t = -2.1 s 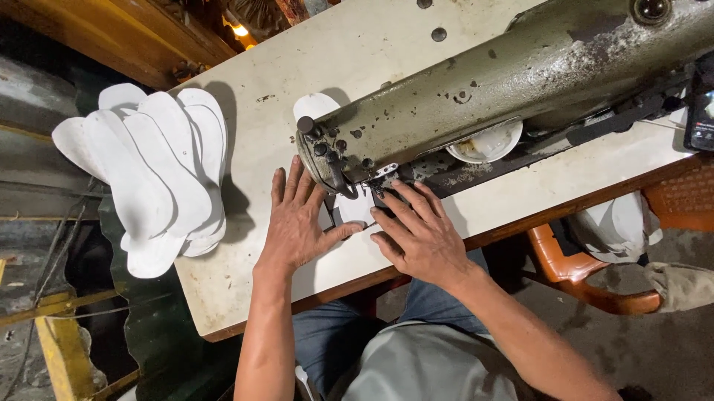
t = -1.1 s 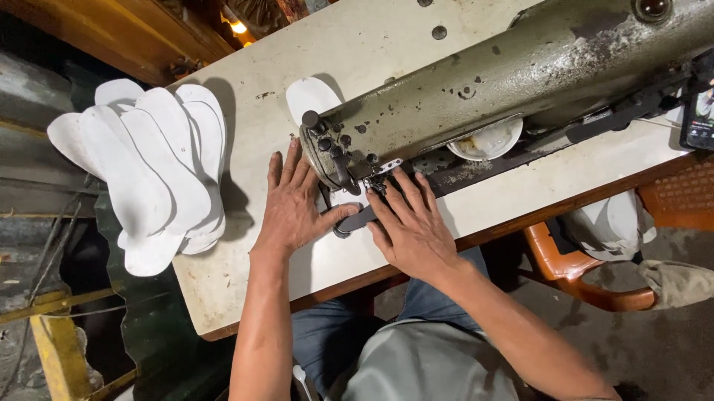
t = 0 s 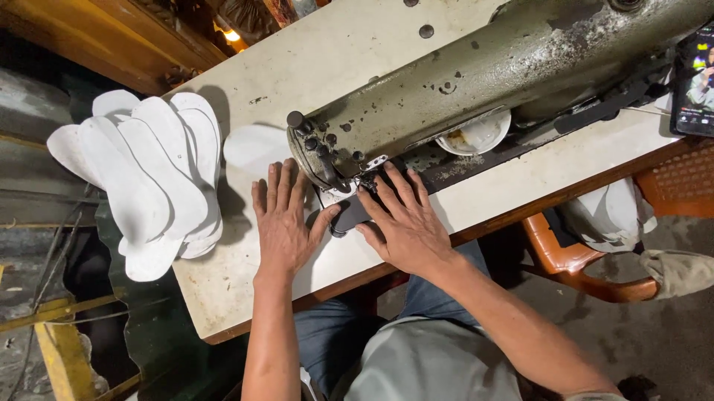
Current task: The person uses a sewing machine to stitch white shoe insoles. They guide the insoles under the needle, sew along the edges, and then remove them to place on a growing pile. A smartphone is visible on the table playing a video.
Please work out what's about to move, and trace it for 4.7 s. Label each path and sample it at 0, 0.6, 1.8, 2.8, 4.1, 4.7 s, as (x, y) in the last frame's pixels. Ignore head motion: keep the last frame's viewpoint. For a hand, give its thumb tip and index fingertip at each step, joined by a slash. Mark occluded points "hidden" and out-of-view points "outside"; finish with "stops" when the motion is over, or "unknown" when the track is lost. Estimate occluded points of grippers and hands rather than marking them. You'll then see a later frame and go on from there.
white shoe insole: (274, 154) (318, 216) (361, 228) (357, 213) (349, 204) (347, 203)
left hand: (341, 207)/(306, 169) (358, 249)/(333, 221) (404, 283)/(382, 244) (391, 265)/(371, 226) (360, 241)/(351, 211) (352, 231)/(335, 194)
right hand: (358, 228)/(360, 192) (364, 225)/(360, 195) (390, 213)/(368, 198) (390, 212)/(371, 195) (374, 218)/(371, 199) (364, 225)/(365, 207)

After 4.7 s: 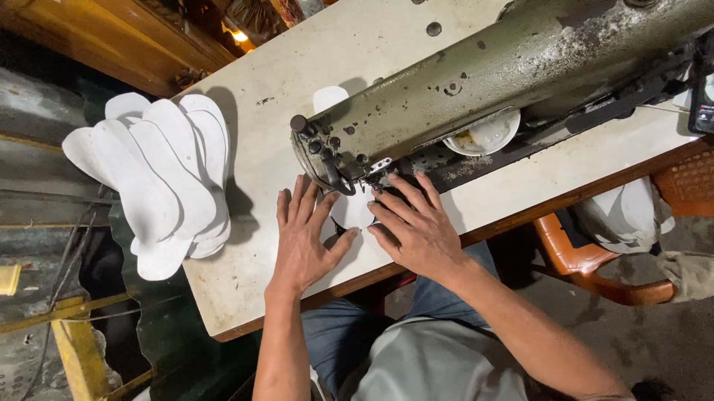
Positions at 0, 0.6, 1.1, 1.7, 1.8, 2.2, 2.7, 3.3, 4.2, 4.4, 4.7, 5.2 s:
white shoe insole: (351, 204) (348, 202) (346, 200) (283, 137) (284, 153) (298, 202) (318, 216) (360, 236) (373, 230) (373, 227) (370, 221) (368, 214)
left hand: (357, 232)/(340, 195) (356, 220)/(336, 174) (356, 213)/(332, 171) (357, 215)/(328, 184) (359, 218)/(330, 191) (355, 230)/(342, 208) (336, 243)/(324, 220) (378, 298)/(351, 271) (398, 288)/(380, 264) (395, 283)/(379, 259) (390, 275)/(375, 255) (385, 266)/(370, 247)
right hand: (368, 226)/(369, 208) (367, 230)/(367, 213) (365, 232)/(366, 204) (362, 232)/(369, 194) (362, 232)/(369, 194) (369, 224)/(370, 194) (372, 224)/(372, 192) (379, 219)/(375, 192) (388, 217)/(377, 194) stops

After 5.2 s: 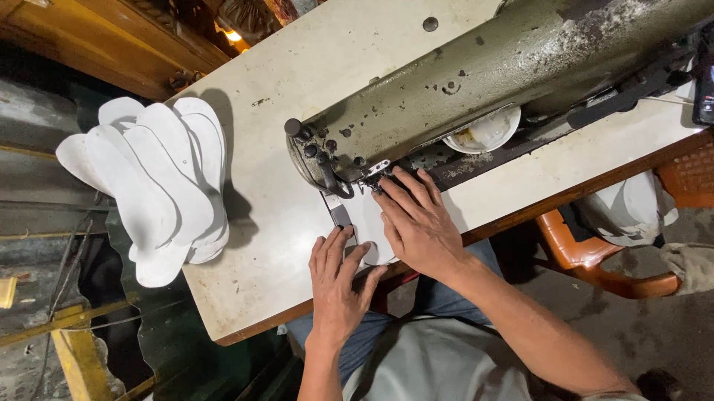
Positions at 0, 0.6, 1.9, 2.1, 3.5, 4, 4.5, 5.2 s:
white shoe insole: (366, 214) (362, 208) (355, 202) (354, 200) (350, 196) (312, 102) (309, 98) (305, 94)
left hand: (384, 266)/(368, 247) (376, 250)/(356, 225) (362, 233)/(335, 175) (361, 231)/(334, 174) (358, 214)/(329, 165) (357, 210)/(329, 164) (354, 203)/(326, 162) (349, 198)/(327, 188)
right hand: (383, 216)/(374, 193) (377, 217)/(371, 195) (371, 222)/(368, 206) (371, 223)/(366, 209) (369, 227)/(366, 204) (367, 231)/(367, 199) (368, 233)/(370, 200) (392, 251)/(383, 237)

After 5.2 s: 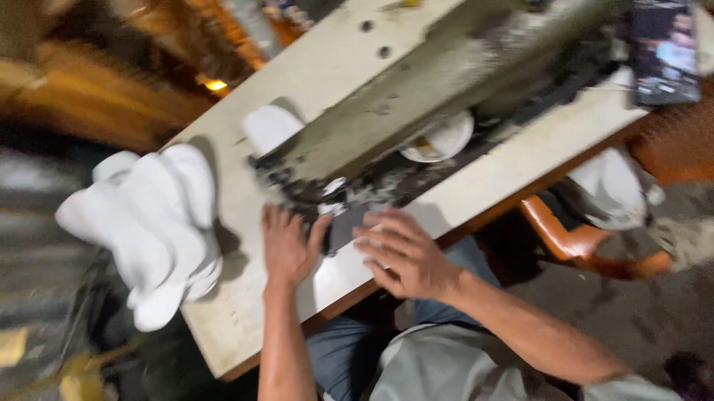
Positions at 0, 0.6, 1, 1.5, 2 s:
white shoe insole: (276, 131) (272, 122) (270, 126) (277, 125) (264, 159)
white shoe insole: hidden (622, 177) (616, 176) (656, 183) (542, 349)
left hand: (330, 220)/(310, 213) (331, 220)/(308, 201) (318, 230)/(326, 221) (332, 216)/(310, 210) (302, 259)/(271, 225)
right hand: (366, 264)/(357, 252) (567, 207)/(573, 202) (616, 202)/(622, 191) (696, 177)/(702, 175) (615, 366)/(604, 340)

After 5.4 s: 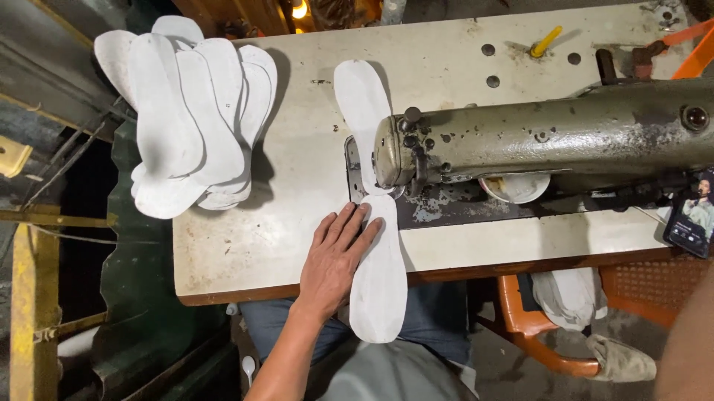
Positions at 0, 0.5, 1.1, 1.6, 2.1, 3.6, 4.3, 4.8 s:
white shoe insole: (366, 120) (366, 120) (366, 120) (366, 120) (366, 120) (313, 167) (228, 123) (214, 146)
white shoe insole: (378, 267) (378, 265) (381, 264) (385, 254) (382, 245) (382, 219) (381, 206) (385, 203)
left hand: (364, 246)/(380, 221) (362, 244)/(379, 219) (363, 246)/(381, 215) (364, 250)/(382, 216) (394, 320)/(386, 258) (325, 217)/(318, 202) (163, 184)/(148, 170) (293, 212)/(284, 194)

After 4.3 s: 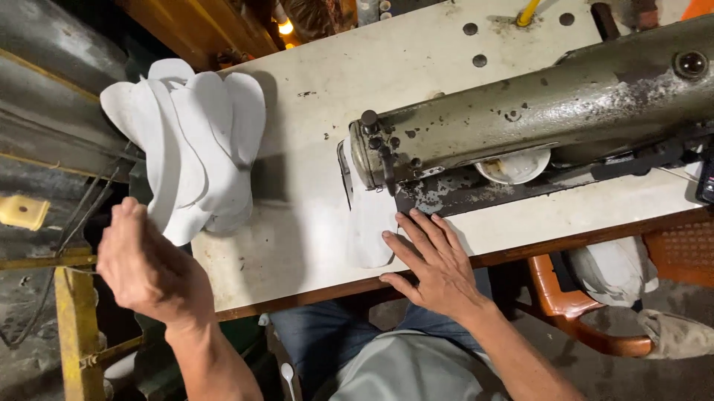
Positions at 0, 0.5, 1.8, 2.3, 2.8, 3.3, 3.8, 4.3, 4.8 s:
white shoe insole: (212, 150) (211, 172) stops
white shoe insole: (370, 206) (373, 202) (383, 215) (381, 214) (376, 208) (376, 207) (373, 205) (372, 202) (325, 130)
left hand: (153, 217)/(138, 207) (285, 224)/(268, 209) (357, 197)/(349, 179) (358, 197)/(354, 174) (352, 198)/(350, 177) (359, 196)/(354, 171) (355, 194)/(358, 162) (356, 193)/(355, 163) (358, 195)/(351, 163)
right hand: (381, 274)/(383, 233) (389, 257)/(387, 232) (399, 248)/(408, 230) (400, 248)/(406, 218) (395, 245)/(395, 218) (389, 247)/(394, 216) (384, 248)/(393, 209) (383, 241)/(392, 208) (384, 240)/(393, 206)

